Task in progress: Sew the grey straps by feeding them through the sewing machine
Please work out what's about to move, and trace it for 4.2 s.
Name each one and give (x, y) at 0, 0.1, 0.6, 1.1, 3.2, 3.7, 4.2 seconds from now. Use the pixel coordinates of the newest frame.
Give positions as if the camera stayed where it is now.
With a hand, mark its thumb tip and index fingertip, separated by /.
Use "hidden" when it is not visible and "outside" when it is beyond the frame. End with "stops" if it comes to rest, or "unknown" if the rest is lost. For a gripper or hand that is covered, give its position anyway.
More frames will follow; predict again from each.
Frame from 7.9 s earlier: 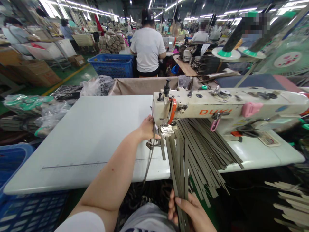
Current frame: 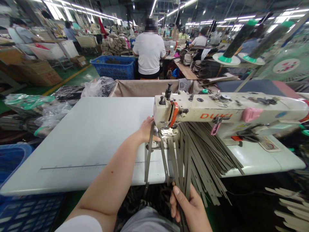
bundle of grey straps: (182, 171) (182, 171) (177, 176) (182, 173) (182, 166) (182, 167) (194, 160)
grey strap: (164, 160) (164, 159) (163, 149) hidden hidden hidden hidden
right hand: (173, 183)/(172, 190) (174, 183)/(171, 189) (173, 193)/(169, 193) (174, 189)/(173, 200) (169, 179)/(172, 175) (171, 180)/(170, 183) (189, 180)/(196, 165)

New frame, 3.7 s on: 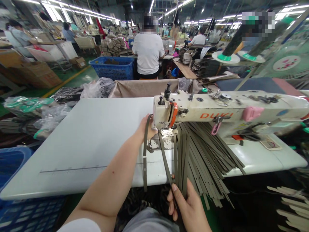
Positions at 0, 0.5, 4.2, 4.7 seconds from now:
bundle of grey straps: (182, 168) (195, 160) (186, 143) (186, 143)
long looped grey strap: (145, 150) (151, 151) hidden hidden
left hand: (156, 130)/(158, 121) (158, 141)/(159, 124) unknown
right hand: (172, 181)/(171, 183) (190, 180)/(197, 165) (192, 160)/(197, 156) (192, 161)/(197, 155)

